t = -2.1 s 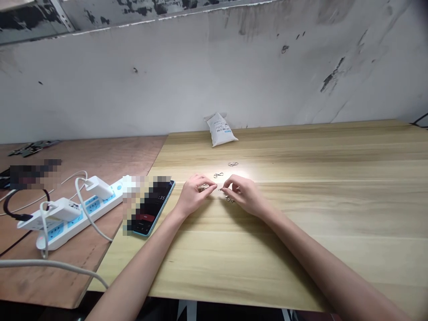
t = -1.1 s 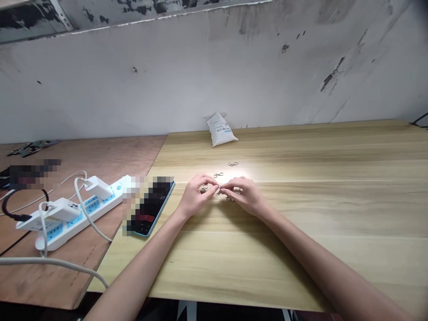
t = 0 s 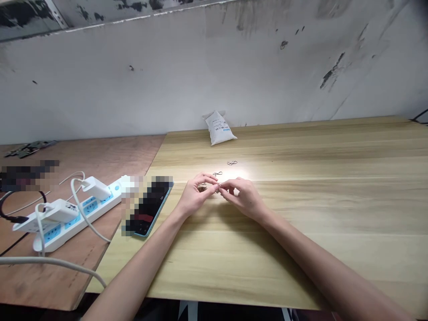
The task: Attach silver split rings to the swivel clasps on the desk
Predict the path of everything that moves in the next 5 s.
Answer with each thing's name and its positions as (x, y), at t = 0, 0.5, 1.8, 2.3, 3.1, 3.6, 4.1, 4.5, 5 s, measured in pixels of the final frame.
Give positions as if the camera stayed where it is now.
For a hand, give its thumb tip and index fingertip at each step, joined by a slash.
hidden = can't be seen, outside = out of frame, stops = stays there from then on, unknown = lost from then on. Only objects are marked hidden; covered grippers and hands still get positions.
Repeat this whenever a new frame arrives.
left hand: (219, 186)/(218, 188) (214, 181)/(215, 184) (215, 186)/(217, 185) (215, 180)/(214, 183) (216, 182)/(216, 184) (218, 182)/(219, 185) (213, 178)/(212, 182) (215, 184)/(216, 179) (215, 183)/(215, 183)
right hand: (220, 189)/(219, 193) (225, 182)/(226, 184) (225, 183)/(224, 186) (224, 182)/(223, 186) (225, 183)/(223, 185) (227, 181)/(225, 184) (224, 183)/(222, 188) (227, 182)/(225, 185) (221, 189)/(219, 194)

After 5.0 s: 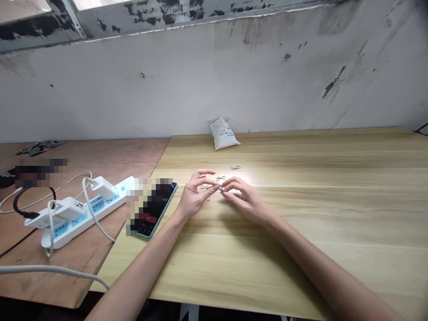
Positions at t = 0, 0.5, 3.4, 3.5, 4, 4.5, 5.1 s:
silver swivel clasp: (221, 189) (224, 189) (231, 174) stops
silver split ring: (220, 186) (220, 189) (231, 177) stops
left hand: (220, 187)/(220, 187) (219, 191)/(220, 188) (203, 183)/(208, 184) (205, 183)/(208, 184) (209, 185)/(208, 187) (209, 187)/(211, 189) (211, 190)/(211, 191)
right hand: (225, 193)/(223, 198) (229, 189)/(229, 192) (273, 254)/(265, 243) (244, 205)/(243, 204) (231, 197)/(233, 206) (224, 195)/(223, 196) (224, 196)/(227, 202)

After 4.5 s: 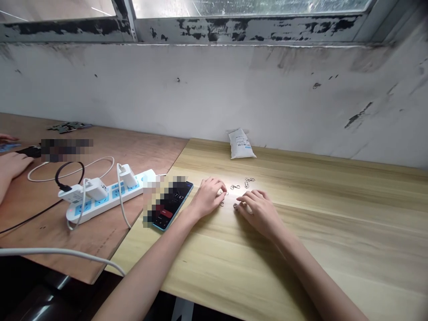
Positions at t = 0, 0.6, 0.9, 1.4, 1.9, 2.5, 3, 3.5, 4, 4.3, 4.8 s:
silver swivel clasp: (236, 207) (235, 206) (235, 205) (235, 206) (234, 201) (236, 200) (237, 197) (239, 198) (241, 191) (243, 188) (243, 188)
silver split ring: hidden hidden hidden hidden (227, 197) (235, 200) (236, 194) (237, 197) (239, 189) (240, 185) (240, 185)
left hand: (225, 192)/(226, 194) (227, 195)/(227, 196) (226, 195)/(226, 197) (226, 196)/(226, 198) (226, 197)/(227, 199) (236, 201)/(237, 201) (239, 198)/(238, 193) (237, 196)/(237, 198) (220, 186)/(223, 177) (222, 193)/(223, 191) (222, 190)/(224, 192)
right hand: (239, 202)/(237, 203) (239, 203)/(240, 210) (240, 205)/(241, 212) (241, 203)/(242, 211) (240, 201)/(238, 204) (236, 203)/(234, 202) (238, 200)/(232, 201) (243, 199)/(239, 208) (249, 206)/(262, 222) (258, 194)/(258, 205) (256, 204)/(261, 212)

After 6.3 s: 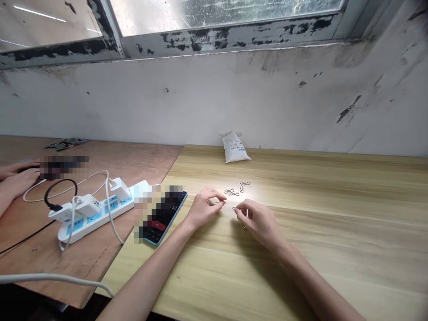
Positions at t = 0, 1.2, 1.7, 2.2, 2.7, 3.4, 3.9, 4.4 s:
silver split ring: (225, 202) (230, 206) (233, 206) (229, 203) (231, 205) (233, 207) (231, 208) (230, 203)
left hand: (225, 202)/(228, 201) (231, 208)/(230, 211) (234, 207)/(232, 205) (230, 205)/(229, 206) (233, 208)/(230, 209) (234, 211)/(232, 211) (234, 209)/(234, 209) (234, 206)/(231, 201)
right hand: (237, 209)/(236, 214) (235, 203)/(235, 206) (237, 202)/(238, 205) (241, 200)/(241, 201) (236, 203)/(238, 204) (238, 201)/(238, 203) (230, 211)/(228, 211) (232, 208)/(226, 209)

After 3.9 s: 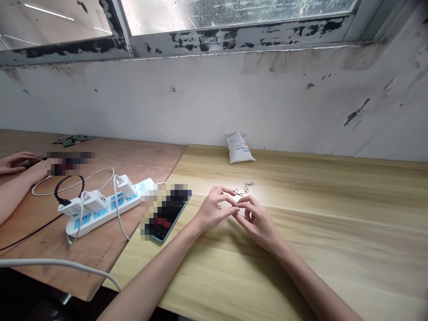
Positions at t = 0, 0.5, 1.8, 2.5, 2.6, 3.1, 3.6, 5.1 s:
silver swivel clasp: (238, 208) (238, 205) (240, 193) stops
silver split ring: (237, 208) (236, 203) (236, 193) (236, 193) (236, 193) (236, 193) (236, 193) hidden
silver swivel clasp: hidden hidden (249, 225) (247, 225) (244, 223) (239, 219) (236, 220) (237, 207)
silver split ring: hidden hidden hidden hidden hidden hidden (223, 204) (233, 206)
left hand: (239, 209)/(239, 209) (240, 206)/(237, 201) (223, 204)/(222, 204) (224, 203)/(223, 204) (224, 203)/(223, 203) (224, 200)/(223, 203) (223, 204)/(223, 202) (233, 208)/(229, 209)
right hand: (235, 211)/(233, 211) (238, 208)/(231, 209) (255, 200)/(249, 198) (250, 226)/(249, 226) (249, 226)/(248, 224) (243, 220)/(241, 223) (241, 221)/(239, 224) (242, 209)/(241, 214)

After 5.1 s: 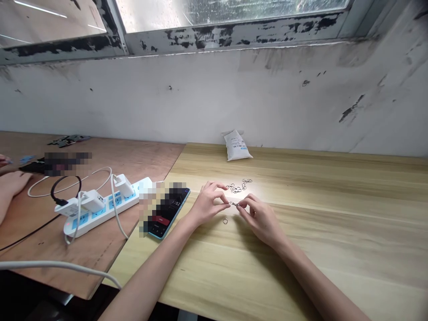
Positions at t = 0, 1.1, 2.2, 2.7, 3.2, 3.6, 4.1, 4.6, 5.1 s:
silver swivel clasp: (235, 204) (236, 201) (237, 199) (238, 200) (239, 199) (238, 203) (240, 191) stops
silver split ring: (231, 203) (234, 202) (233, 198) (233, 200) (236, 201) (233, 203) (238, 193) stops
silver swivel clasp: hidden hidden hidden hidden hidden hidden (255, 216) (255, 216) (247, 219)
left hand: (231, 204)/(227, 206) (234, 206)/(236, 202) (231, 199)/(234, 200) (229, 201)/(231, 203) (235, 204)/(235, 204) (231, 204)/(230, 205) (212, 201)/(212, 200) (216, 204)/(218, 205) (222, 201)/(224, 203)
right hand: (240, 205)/(239, 210) (241, 202)/(238, 207) (240, 201)/(240, 205) (241, 201)/(241, 206) (244, 198)/(242, 201) (240, 203)/(241, 208) (251, 195)/(247, 196) (261, 214)/(259, 216) (256, 219)/(254, 221)

